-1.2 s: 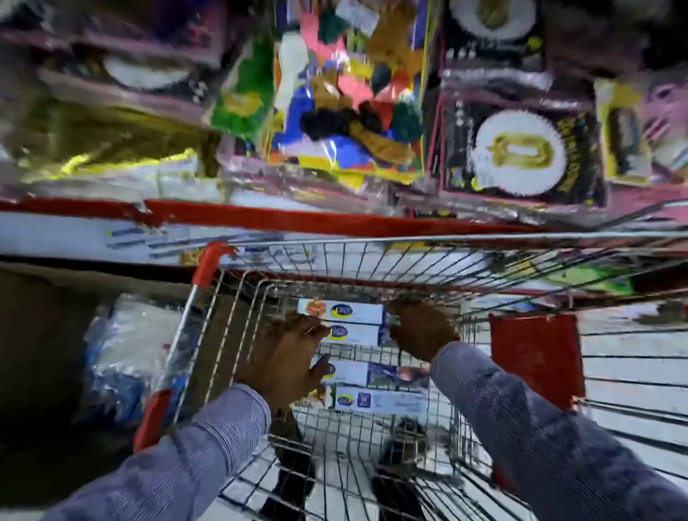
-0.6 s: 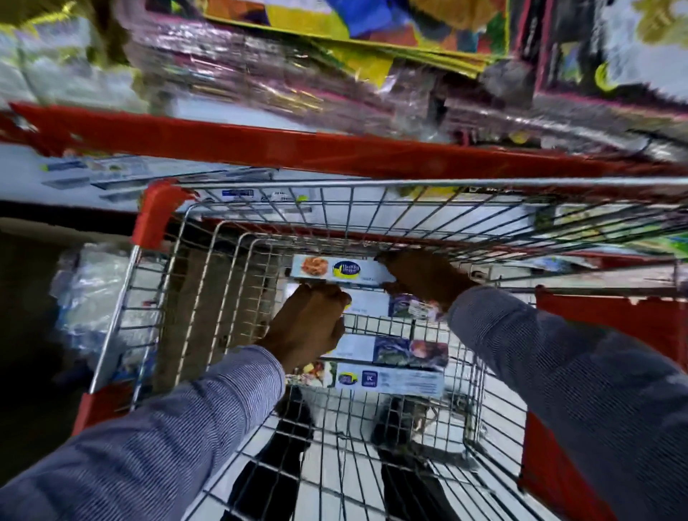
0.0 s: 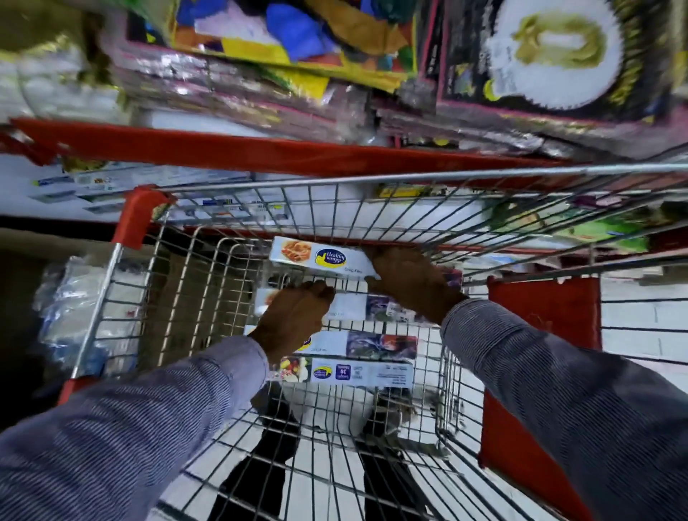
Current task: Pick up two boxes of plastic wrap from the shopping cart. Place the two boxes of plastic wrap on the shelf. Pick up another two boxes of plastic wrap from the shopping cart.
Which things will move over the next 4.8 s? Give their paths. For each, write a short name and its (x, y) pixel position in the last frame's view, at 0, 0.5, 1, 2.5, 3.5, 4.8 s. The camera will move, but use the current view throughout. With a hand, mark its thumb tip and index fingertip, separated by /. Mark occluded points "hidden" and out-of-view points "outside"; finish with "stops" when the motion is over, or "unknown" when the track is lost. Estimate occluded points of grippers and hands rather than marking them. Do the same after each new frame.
light blue plastic wrap box: (363, 264) (428, 76) hidden hidden hidden hidden
light blue plastic wrap box: (344, 306) (393, 324) hidden hidden hidden hidden
left hand: (308, 314)/(324, 289) (259, 442)/(281, 284) unknown
right hand: (368, 275)/(367, 236) (448, 164)/(451, 49) unknown

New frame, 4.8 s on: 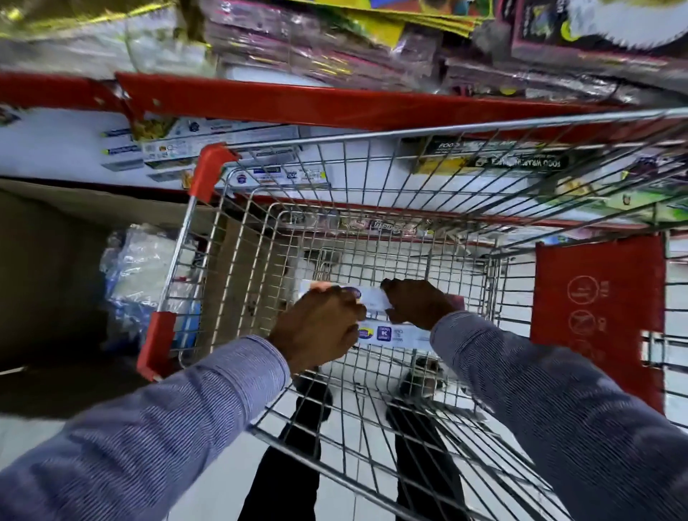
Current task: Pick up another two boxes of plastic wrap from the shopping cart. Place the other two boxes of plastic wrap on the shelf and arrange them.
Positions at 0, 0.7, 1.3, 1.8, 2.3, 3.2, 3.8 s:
light blue plastic wrap box: (378, 300) (403, 227) hidden hidden hidden hidden hidden
light blue plastic wrap box: (377, 334) (387, 324) hidden hidden hidden hidden hidden
left hand: (352, 330)/(353, 327) (356, 325)/(372, 292) unknown
right hand: (389, 314)/(389, 288) (422, 249)/(423, 210) unknown

